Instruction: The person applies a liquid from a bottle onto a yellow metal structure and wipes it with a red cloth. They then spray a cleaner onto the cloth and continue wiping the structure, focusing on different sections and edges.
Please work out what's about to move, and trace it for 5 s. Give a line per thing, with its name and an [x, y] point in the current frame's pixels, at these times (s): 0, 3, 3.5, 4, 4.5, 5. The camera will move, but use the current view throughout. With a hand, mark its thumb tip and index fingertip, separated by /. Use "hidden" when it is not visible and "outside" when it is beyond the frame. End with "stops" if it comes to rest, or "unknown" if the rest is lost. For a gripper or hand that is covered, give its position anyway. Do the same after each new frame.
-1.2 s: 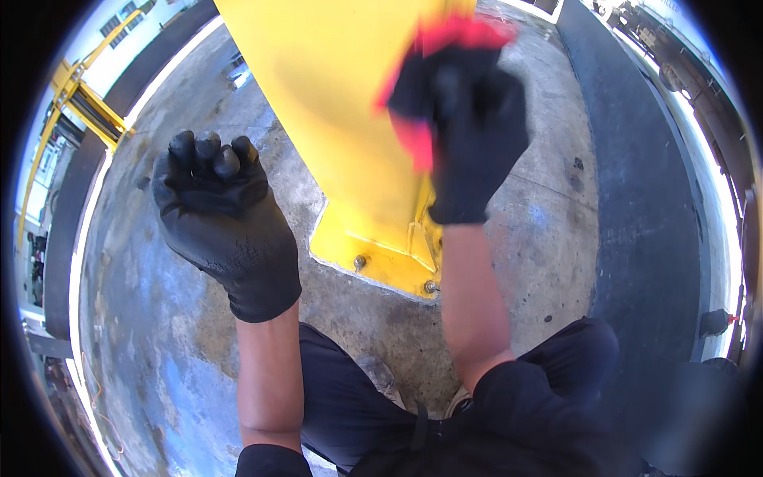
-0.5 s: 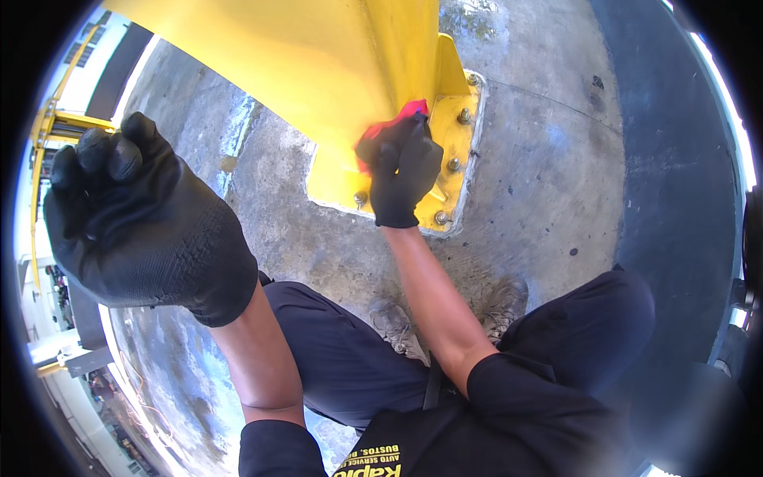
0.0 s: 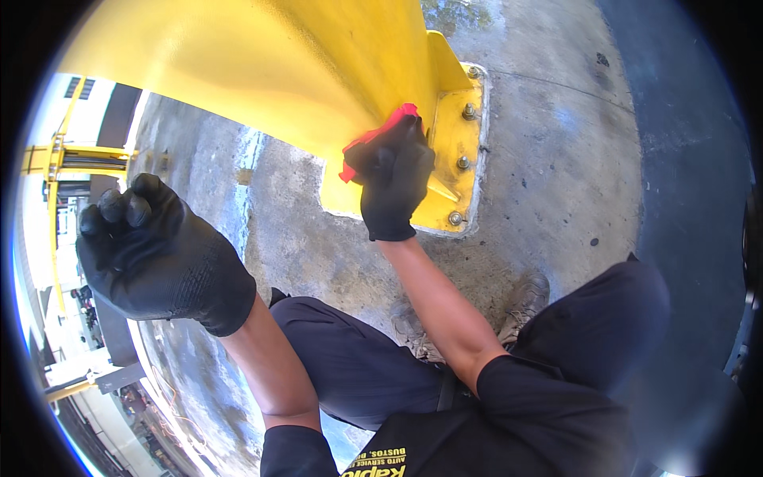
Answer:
red and black cloth: [381, 141] [386, 168] [393, 192] [413, 205] [423, 211] [420, 203]
right hand: [370, 138]/[400, 110] [375, 182]/[369, 176] [384, 194]/[387, 192] [393, 213]/[396, 202] [408, 228]/[405, 202] [399, 219]/[397, 203]

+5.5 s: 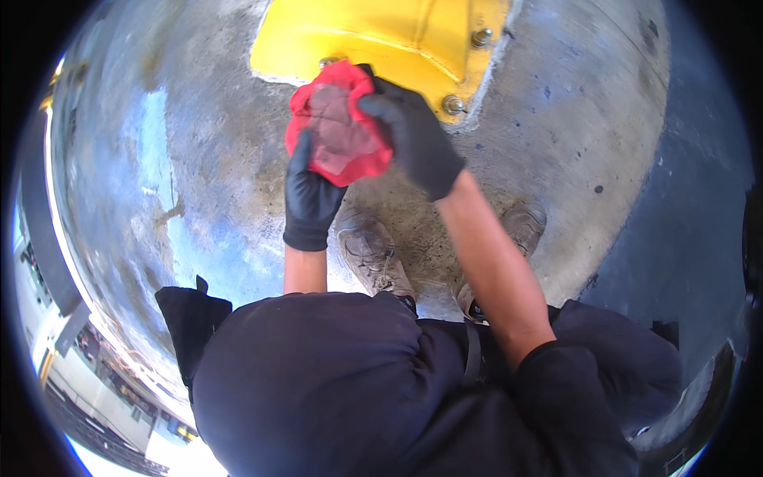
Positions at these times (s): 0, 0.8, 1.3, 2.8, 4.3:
red and black cloth: [337, 123] [398, 80] [409, 91] [281, 64] [331, 101]
left hand: [284, 132]/[319, 94] [428, 93]/[429, 73] [424, 120]/[431, 100] [302, 95]/[308, 73] [341, 109]/[339, 90]
right hand: [361, 113]/[351, 93] [508, 37]/[485, 38] [526, 27]/[498, 34] [564, 11]/[524, 3] [615, 49]/[582, 22]

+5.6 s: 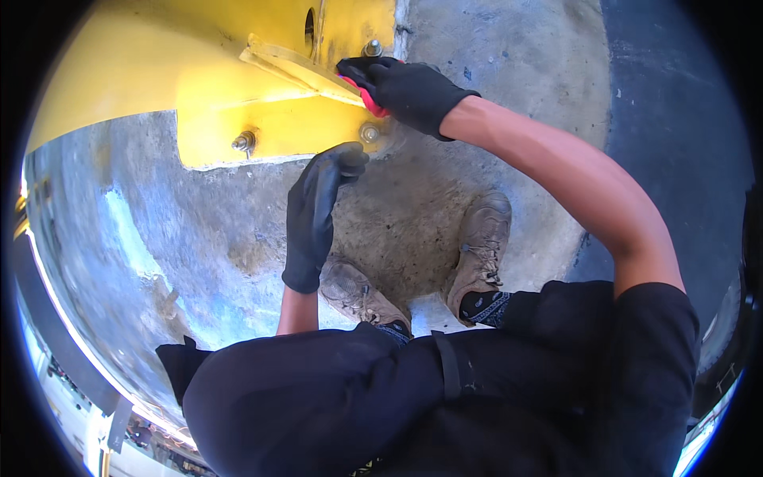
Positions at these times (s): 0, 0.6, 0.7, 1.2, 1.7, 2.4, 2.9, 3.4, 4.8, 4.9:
red and black cloth: [364, 86] [476, 47] [424, 76] [388, 115] [446, 61] [393, 107] [382, 83] [371, 77] [346, 61] [343, 59]
left hand: [332, 165]/[354, 150] [262, 182]/[293, 160] [255, 180]/[288, 157] [259, 204]/[288, 183] [274, 246]/[278, 227] [370, 274]/[366, 234] [376, 285]/[371, 248] [372, 257]/[366, 221] [388, 286]/[379, 260] [387, 287]/[378, 261]
right hand: [390, 88]/[352, 65] [493, 67]/[471, 48] [469, 103]/[430, 77] [398, 126]/[371, 119] [450, 69]/[442, 68] [402, 134]/[387, 119] [391, 101]/[363, 90] [375, 86]/[337, 84] [340, 72]/[336, 69] [331, 65]/[325, 63]

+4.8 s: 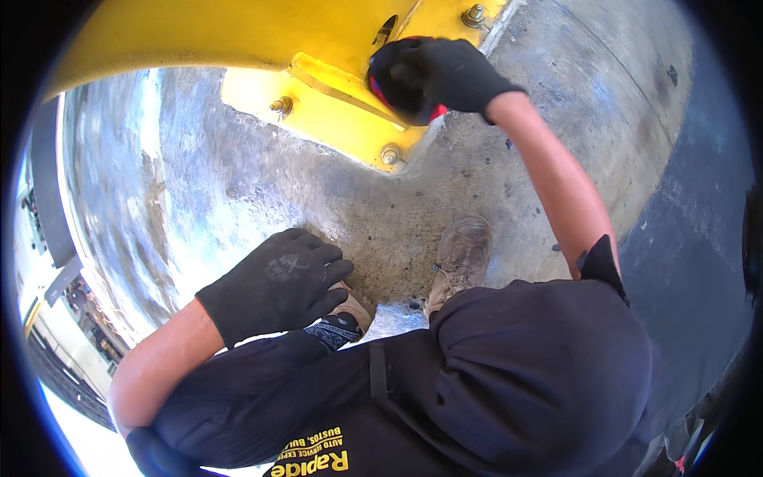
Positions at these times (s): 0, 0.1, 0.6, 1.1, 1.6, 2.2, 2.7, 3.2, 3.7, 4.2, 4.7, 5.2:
red and black cloth: [403, 79] [401, 76] [393, 79] [427, 32] [396, 77] [397, 60] [407, 78] [429, 108] [407, 68] [432, 35] [438, 20] outside
left hand: [337, 297]/[340, 272] [335, 297]/[340, 272] [380, 163]/[372, 133] [415, 153]/[395, 127] [413, 156]/[391, 130] [416, 157]/[394, 129] [413, 153]/[391, 134] [416, 152]/[394, 136] stops
right hand: [392, 87]/[392, 80] [387, 77]/[384, 71] [383, 73]/[385, 70] [389, 67]/[389, 62] [379, 72]/[387, 68] [399, 84]/[395, 82] [405, 99]/[392, 95] [430, 123]/[427, 126] [399, 97]/[389, 88] [418, 34]/[419, 28] [406, 19]/[425, 17] outside

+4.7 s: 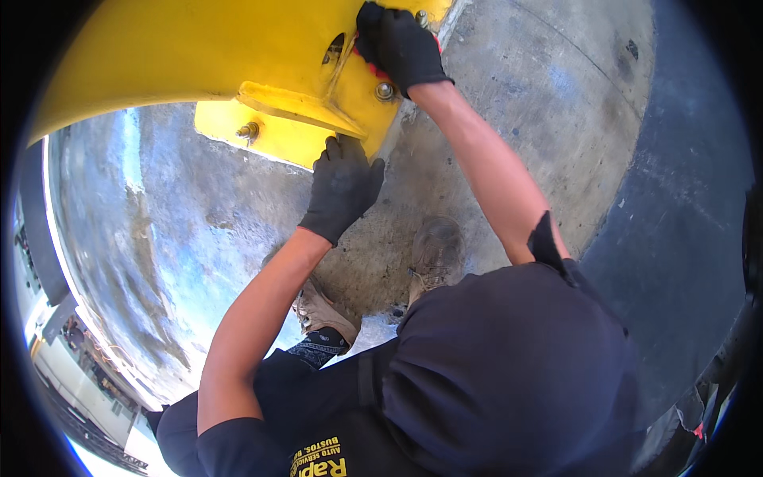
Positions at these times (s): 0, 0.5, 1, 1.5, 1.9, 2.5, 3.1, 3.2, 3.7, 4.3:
red and black cloth: [384, 33] [403, 3] [393, 8] [351, 69] [390, 20] outside [372, 52] [389, 16] [409, 5] [414, 59]
left hand: [378, 166]/[352, 147] [381, 165]/[353, 145] [379, 164]/[350, 148] [381, 162]/[354, 154] [380, 163]/[356, 151] [381, 165]/[356, 153] [378, 160]/[350, 152] [379, 165]/[351, 156] [380, 162]/[351, 154] [389, 166]/[365, 164]
right hand: [353, 37]/[372, 32] [388, 0]/outside [370, 10]/[380, 3] [338, 80]/[340, 76] [377, 27]/[385, 23] outside [353, 53]/[369, 43] [377, 14]/[389, 17] outside/[411, 0] [427, 62]/[414, 40]

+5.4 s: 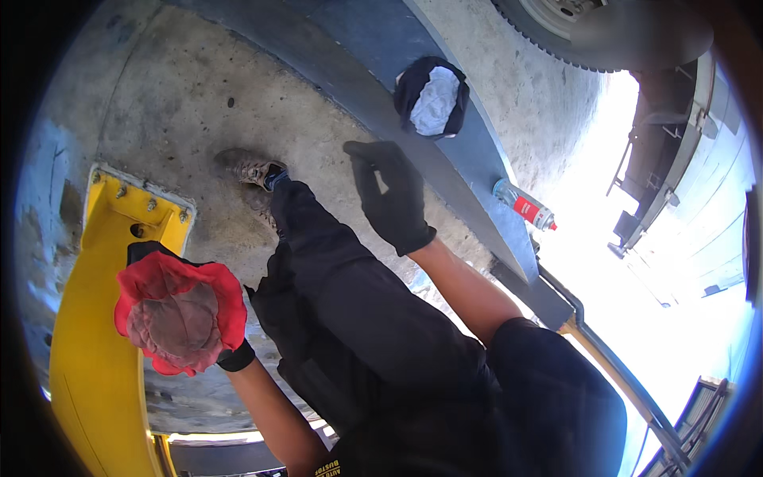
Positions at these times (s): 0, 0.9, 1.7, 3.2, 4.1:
red and black cloth: [180, 312] [395, 163] [386, 155] [156, 189] [116, 180]
Würth aerosol spray can: [525, 205] [580, 206] [538, 246] [61, 211] [50, 283]
left hand: [167, 328]/[169, 285] [357, 169]/[358, 141] [399, 165]/[360, 127] [176, 179]/[129, 167] [157, 172]/[87, 169]
right hand: [362, 163]/[357, 149] [582, 195]/[570, 152] [452, 230]/[437, 149] [231, 212]/[155, 120] [225, 228]/[121, 178]

